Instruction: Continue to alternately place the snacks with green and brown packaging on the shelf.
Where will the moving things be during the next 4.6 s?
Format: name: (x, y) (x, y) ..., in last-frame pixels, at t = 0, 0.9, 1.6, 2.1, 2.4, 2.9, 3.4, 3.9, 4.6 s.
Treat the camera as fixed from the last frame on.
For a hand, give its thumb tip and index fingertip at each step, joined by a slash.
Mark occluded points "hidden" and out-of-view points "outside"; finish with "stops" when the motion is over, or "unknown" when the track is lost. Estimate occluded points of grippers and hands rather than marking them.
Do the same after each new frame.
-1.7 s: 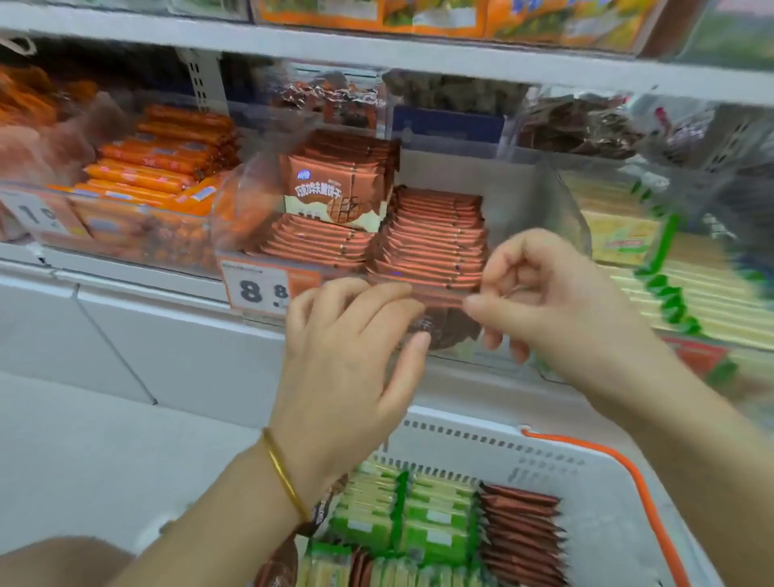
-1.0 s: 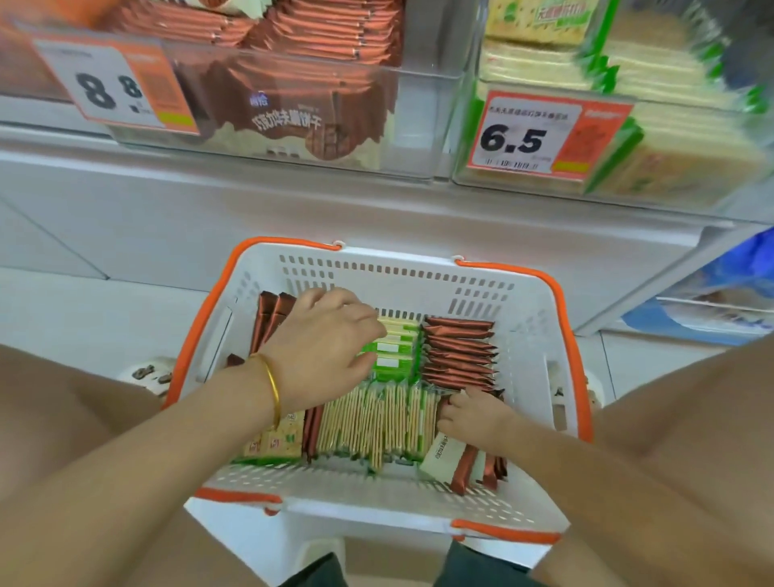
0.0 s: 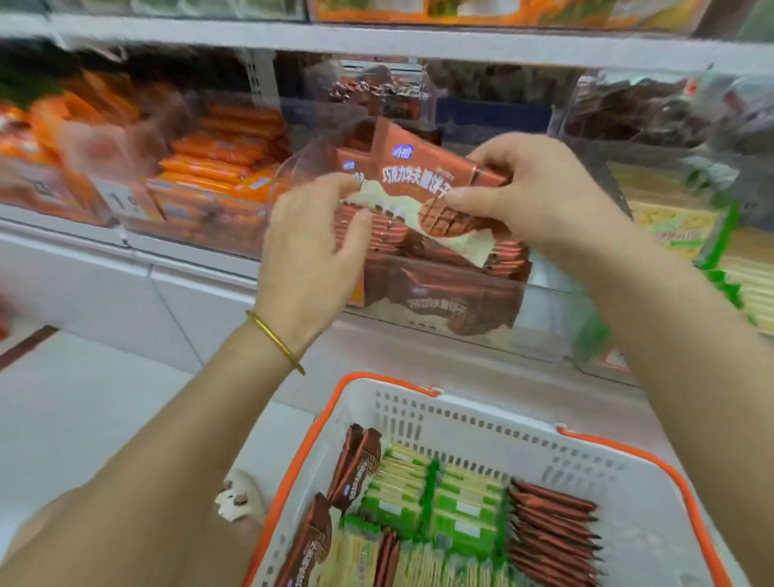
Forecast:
brown chocolate wafer packet: (429, 194) (373, 186) (370, 192) (370, 192) (370, 192) (370, 192) hidden hidden hidden
brown chocolate wafer packet: hidden hidden outside outside (475, 475) (432, 376) (365, 176) (361, 186) (361, 195)
left hand: (365, 208)/(363, 192) (364, 252)/(364, 233) (500, 573)/(515, 559) (489, 540)/(503, 516) (449, 438)/(449, 461) (387, 341)/(401, 298) (345, 237)/(354, 223) (340, 247)/(352, 228) (360, 446)/(361, 421)
right hand: (439, 193)/(450, 181) (392, 162)/(417, 129) outside outside/(564, 578) (516, 467)/(512, 463) (474, 354)/(479, 303) (387, 164)/(406, 144) (374, 184)/(429, 162) (391, 503)/(387, 489)

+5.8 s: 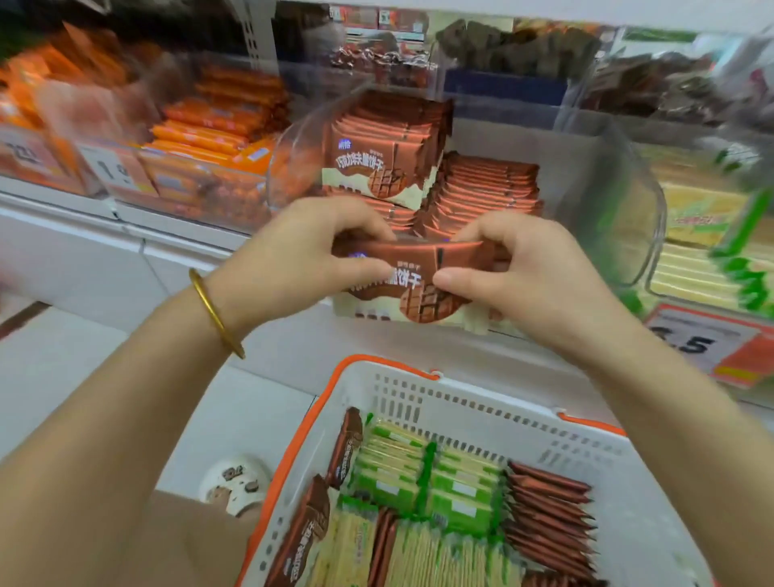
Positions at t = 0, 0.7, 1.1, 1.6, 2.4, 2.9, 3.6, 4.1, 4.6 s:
brown chocolate wafer packet: (411, 284) (373, 166) (359, 189) (354, 193) (364, 172) (368, 179) (368, 179) hidden hidden
brown chocolate wafer packet: (302, 533) (302, 533) (302, 533) (302, 533) (302, 533) (302, 533) (355, 448) (417, 189) (351, 176)
left hand: (389, 265)/(394, 235) (352, 229)/(347, 217) (352, 292)/(350, 245) (361, 241)/(354, 213) (362, 246)/(355, 219) (304, 435)/(318, 389) (359, 438)/(364, 393) (352, 197)/(334, 151) (355, 290)/(346, 219)
right hand: (426, 278)/(442, 265) (392, 150)/(436, 124) (413, 194)/(443, 159) (384, 219)/(387, 197) (413, 157)/(448, 141) (341, 492)/(347, 451) (378, 462)/(374, 443) (439, 187)/(465, 155) (368, 178)/(412, 130)

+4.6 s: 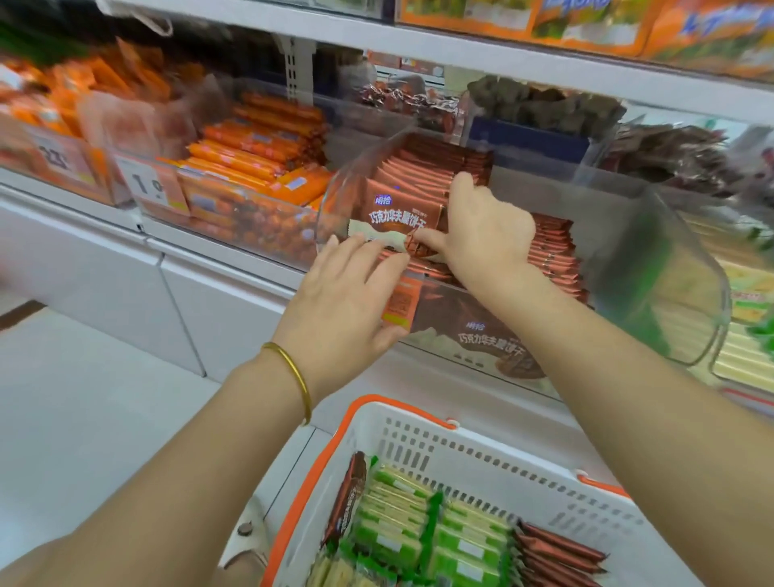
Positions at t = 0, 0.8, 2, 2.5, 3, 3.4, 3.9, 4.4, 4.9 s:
brown chocolate wafer packet: (347, 499) (346, 503) (440, 218) (403, 221) (395, 220) stops
left hand: (393, 337)/(390, 263) (366, 459)/(376, 413) (392, 286)/(384, 237) (386, 304)/(409, 260) (593, 515)/(581, 517) (531, 556)/(526, 533) (537, 573)/(527, 551) outside/(571, 575) outside/(693, 554)
right hand: (413, 223)/(461, 181) (366, 487)/(368, 443) (467, 201)/(485, 207) (453, 220)/(498, 205) (662, 574)/(671, 577) outside outside outside outside

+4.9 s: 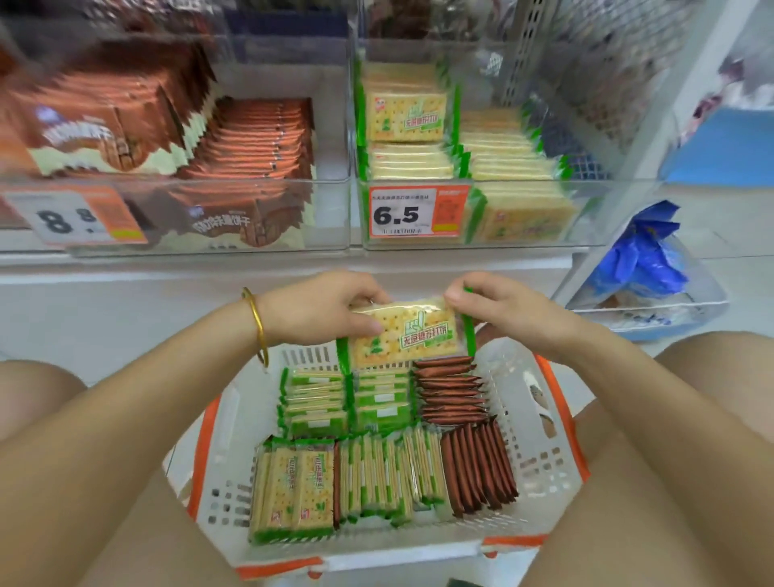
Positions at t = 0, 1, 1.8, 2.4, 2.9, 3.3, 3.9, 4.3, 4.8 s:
green-edged soda cracker packet: (405, 334) (411, 123) (398, 122) (398, 122) (398, 122) (398, 122) (398, 122) hidden hidden
green-edged soda cracker packet: hidden hidden hidden hidden (402, 427) (401, 321) (438, 118) (411, 125) (414, 116)
left hand: (385, 326)/(392, 310) (384, 166)/(374, 170) (374, 213)/(378, 204) (328, 407)/(342, 380) (357, 350)/(361, 335) (384, 321)/(389, 311) (379, 209)/(373, 153) (363, 225)/(365, 180) (364, 223)/(369, 178)
right hand: (441, 298)/(444, 309) (431, 121)/(450, 92) (407, 168)/(432, 173) (413, 431)/(411, 432) (401, 393)/(411, 391) (435, 284)/(446, 293) (463, 119)/(476, 104) (435, 119)/(460, 97) (445, 119)/(461, 99)

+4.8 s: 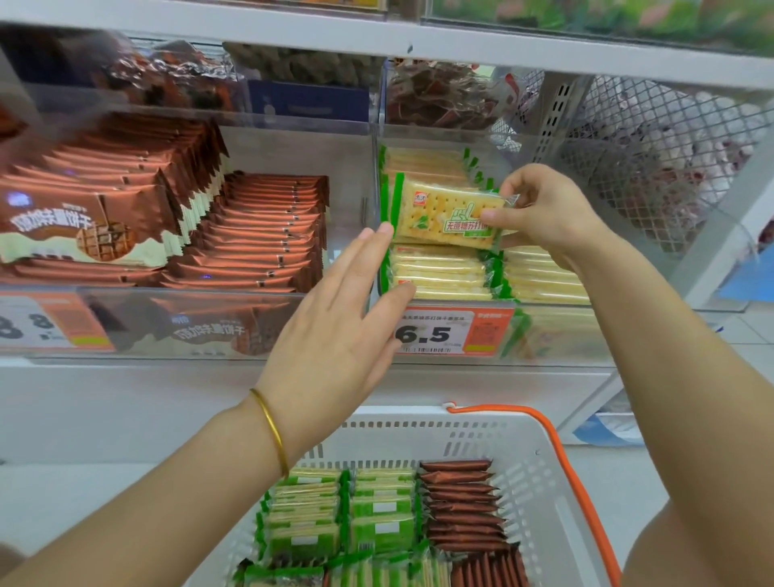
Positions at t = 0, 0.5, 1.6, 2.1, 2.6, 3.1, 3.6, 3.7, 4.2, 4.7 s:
green-edged soda cracker packet: (445, 214) (440, 217) (436, 231) (436, 231) (436, 231) (436, 231) hidden hidden hidden hidden
green-edged soda cracker packet: hidden hidden hidden hidden outside (446, 398) (452, 224) (436, 235) (437, 243) (437, 243)
left hand: (383, 341)/(393, 288) (382, 341)/(393, 290) (348, 499)/(364, 459) (360, 503)/(377, 461) (363, 515)/(379, 472) (412, 399)/(421, 380) (390, 334)/(395, 263) (386, 340)/(391, 272) (379, 328)/(389, 284) (368, 492)/(391, 443)
right hand: (478, 217)/(497, 199) (462, 213)/(494, 192) (416, 551)/(423, 541) outside/(400, 561) (426, 549)/(429, 546) (482, 377)/(480, 365) (480, 220)/(494, 196) (461, 229)/(480, 205) (480, 224)/(521, 194) (440, 530)/(429, 528)

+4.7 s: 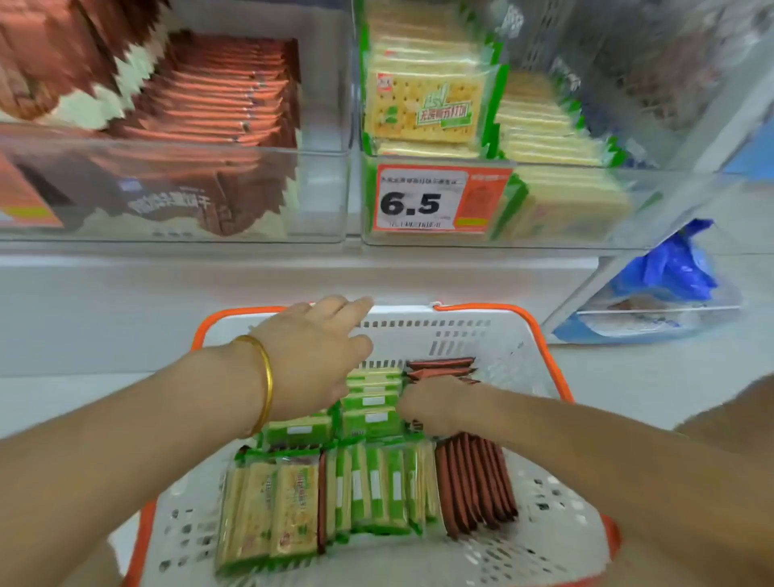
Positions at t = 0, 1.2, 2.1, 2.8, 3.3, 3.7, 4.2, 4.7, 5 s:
green-edged soda cracker packet: hidden (434, 272) (431, 116) (440, 115) (423, 118) (429, 121) stops
green-edged soda cracker packet: hidden hidden hidden hidden hidden hidden hidden (397, 464) (421, 360)
left hand: (356, 371)/(378, 329) (400, 257)/(416, 224) (361, 226)/(373, 156) (359, 230)/(373, 149) (361, 229)/(373, 153) (363, 223)/(385, 171) (289, 419)/(316, 384) (367, 399)/(379, 363) (391, 345)/(397, 330)
right hand: (425, 414)/(415, 413) (469, 273)/(469, 249) (445, 116)/(471, 73) (466, 115)/(478, 73) (440, 104)/(458, 53) (468, 88)/(495, 43) (423, 446)/(405, 445) (401, 446)/(411, 443) (425, 333)/(420, 334)

